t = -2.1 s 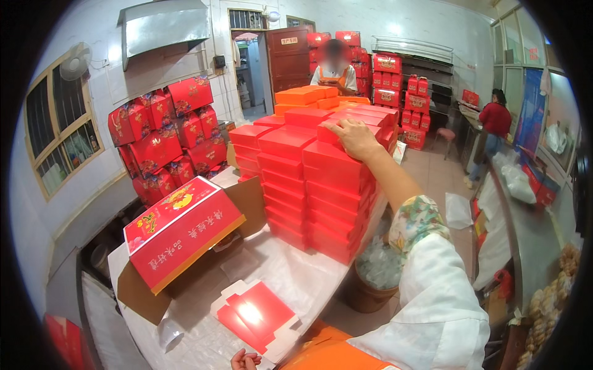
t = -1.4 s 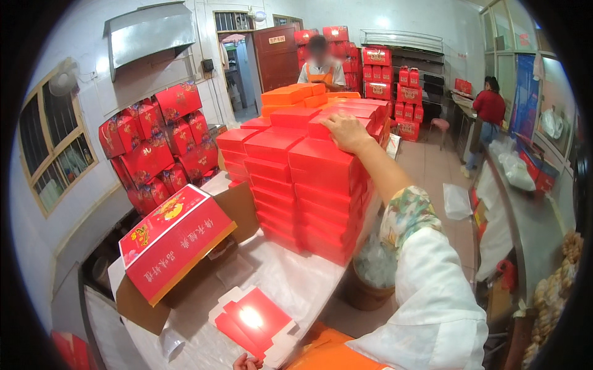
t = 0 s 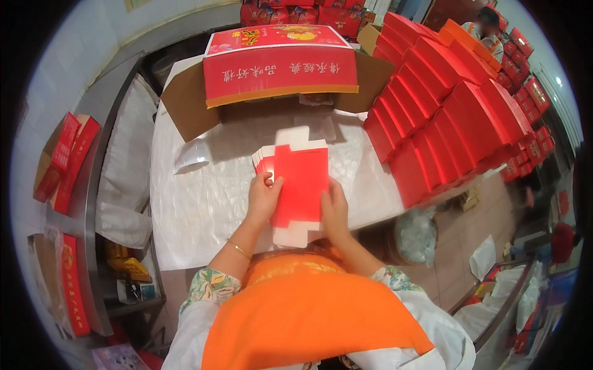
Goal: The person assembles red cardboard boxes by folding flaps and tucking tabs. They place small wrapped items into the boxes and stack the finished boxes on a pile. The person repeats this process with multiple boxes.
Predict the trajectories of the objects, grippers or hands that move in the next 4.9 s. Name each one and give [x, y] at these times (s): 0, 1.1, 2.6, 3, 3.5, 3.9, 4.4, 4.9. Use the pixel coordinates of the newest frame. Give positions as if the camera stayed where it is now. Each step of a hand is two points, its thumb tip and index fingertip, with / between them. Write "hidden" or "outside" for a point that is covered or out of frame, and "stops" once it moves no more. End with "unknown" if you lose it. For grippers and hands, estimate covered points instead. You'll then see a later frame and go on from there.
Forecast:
red cardboard box: [301, 185] [302, 241] [295, 194] [288, 202] [299, 225] [298, 225] [298, 224] [299, 234]
left hand: [278, 178]/[273, 175] [302, 257]/[300, 220] [291, 204]/[279, 186] [282, 202]/[260, 174] [275, 202]/[277, 192] [264, 185]/[280, 191] [268, 184]/[277, 190] [268, 194]/[268, 184]
right hand: [321, 193]/[323, 177] [336, 221]/[322, 214] [301, 191]/[312, 170] [301, 200]/[320, 168] [309, 200]/[312, 184] [314, 188]/[316, 191] [315, 179]/[309, 193] [320, 190]/[312, 173]

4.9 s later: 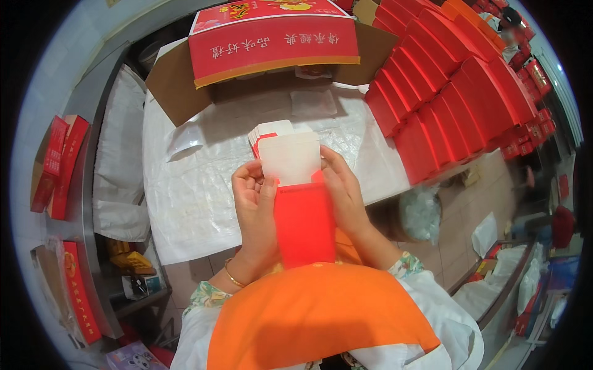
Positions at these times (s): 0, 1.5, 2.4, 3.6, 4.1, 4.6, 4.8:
red cardboard box: [304, 218] [303, 228] [306, 228] [313, 229] [314, 231] [309, 231] [307, 231]
left hand: [268, 177]/[268, 165] [280, 204]/[294, 186] [291, 209]/[297, 191] [308, 221]/[298, 177] [312, 221]/[303, 176] [301, 213]/[302, 183] [293, 209]/[298, 190]
right hand: [326, 170]/[316, 151] [314, 201]/[306, 180] [316, 215]/[310, 184] [331, 200]/[308, 186] [332, 203]/[314, 195] [328, 201]/[314, 198] [328, 199]/[316, 196]

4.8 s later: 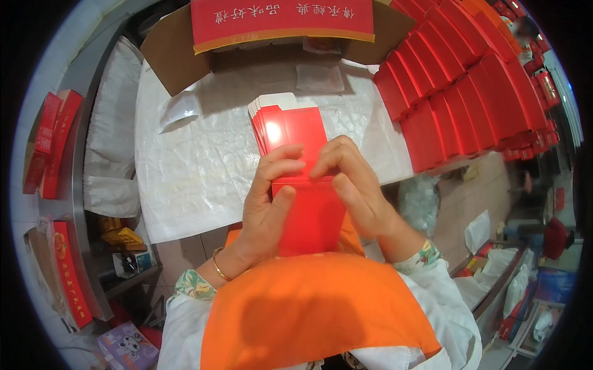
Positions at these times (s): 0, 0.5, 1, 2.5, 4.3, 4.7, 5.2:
red cardboard box: [309, 216] [308, 214] [301, 179] [311, 209] [284, 185] [278, 166] [296, 171]
left hand: [295, 190]/[302, 169] [289, 182]/[296, 174] [265, 132]/[277, 127] [278, 174]/[291, 164] [277, 188]/[260, 164] [279, 182]/[258, 153] [281, 183]/[264, 153]
right hand: [335, 181]/[322, 177] [335, 196]/[311, 165] [325, 157]/[301, 147] [351, 173]/[335, 158] [331, 87]/[336, 87] [338, 93]/[342, 74] [330, 97]/[321, 78]

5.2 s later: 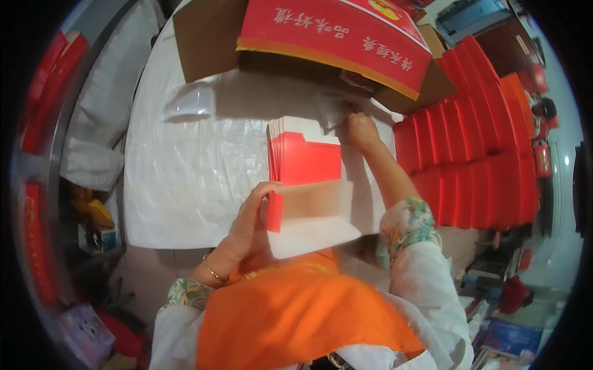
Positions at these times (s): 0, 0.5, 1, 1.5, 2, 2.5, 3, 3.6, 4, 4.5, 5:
red cardboard box: [309, 213] [314, 220] [315, 225] [311, 238] [316, 221] [322, 221] [320, 218] [326, 215] [310, 209] [324, 204] [319, 198]
wrapped pastry in translucent packet: [334, 111] [356, 102] [373, 196] [341, 203] [364, 218] [337, 207] [312, 206] [322, 219] [308, 212] hidden hidden
left hand: [289, 219]/[281, 187] [292, 225]/[287, 189] [298, 223]/[293, 191] [301, 233]/[291, 188] [298, 225]/[296, 191] [298, 224]/[299, 190] [296, 223]/[296, 188] [301, 222]/[303, 197] [301, 214]/[297, 188] [303, 213]/[309, 191] [299, 194]/[291, 162]
right hand: [345, 128]/[342, 106] [378, 97]/[380, 94] [425, 173]/[435, 162] [389, 207]/[382, 194] [415, 216]/[410, 202] [388, 201]/[380, 197] [343, 211]/[345, 202] [357, 221]/[366, 195] [326, 218]/[333, 200] [333, 209]/[337, 195] [336, 197]/[348, 167]

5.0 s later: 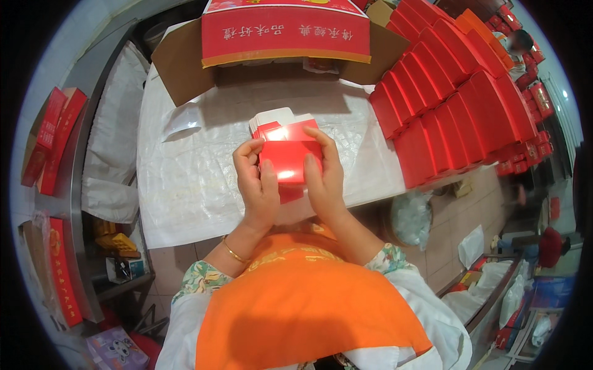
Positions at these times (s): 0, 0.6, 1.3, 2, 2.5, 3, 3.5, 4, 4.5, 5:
red cardboard box: [290, 163] [289, 162] [291, 167] [288, 141] [288, 139] [293, 145] [290, 149] stops
flat red box blank with white flaps: [290, 132] [290, 132] [274, 146] [248, 154] stops
left hand: [272, 163]/[259, 138] [276, 162]/[274, 143] [269, 188]/[273, 156] [310, 157]/[262, 129] [298, 162]/[274, 115] [288, 135]/[293, 124] [284, 141]/[293, 127] [284, 154]/[291, 127] [272, 132]/[287, 131] [287, 150]/[291, 131]
right hand: [306, 159]/[309, 130] [301, 165]/[313, 130] [312, 139]/[295, 121] [286, 159]/[295, 121] [293, 156]/[296, 120] [306, 142]/[303, 121] [307, 140]/[300, 123] [306, 146]/[296, 126] [303, 146]/[292, 125] [315, 148]/[301, 132]

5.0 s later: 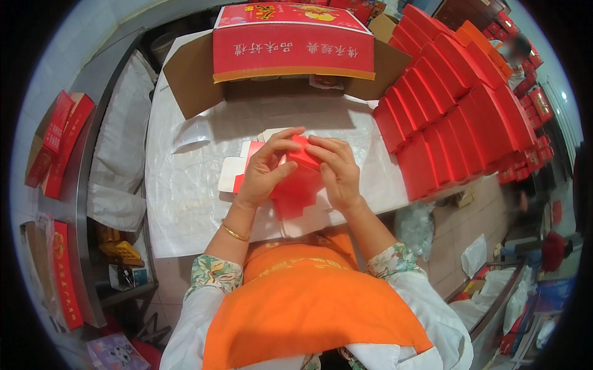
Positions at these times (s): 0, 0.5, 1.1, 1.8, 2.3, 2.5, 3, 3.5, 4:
red cardboard box: [299, 165] [300, 163] [300, 166] [304, 162] [301, 164] [300, 164] [307, 158] [294, 150] [302, 132]
left hand: [297, 166]/[300, 148] [293, 163]/[293, 148] [303, 174]/[299, 149] [305, 168]/[301, 145] [291, 161]/[299, 142] [289, 160]/[297, 141] [285, 153]/[291, 137] [258, 132]/[248, 113] [274, 123]/[260, 108]
right hand: [323, 164]/[310, 148] [317, 164]/[313, 149] [308, 164]/[294, 150] [313, 161]/[298, 145] [310, 173]/[292, 144] [309, 175]/[292, 144] [346, 153]/[341, 131] [323, 165]/[317, 145] [334, 186]/[370, 136]

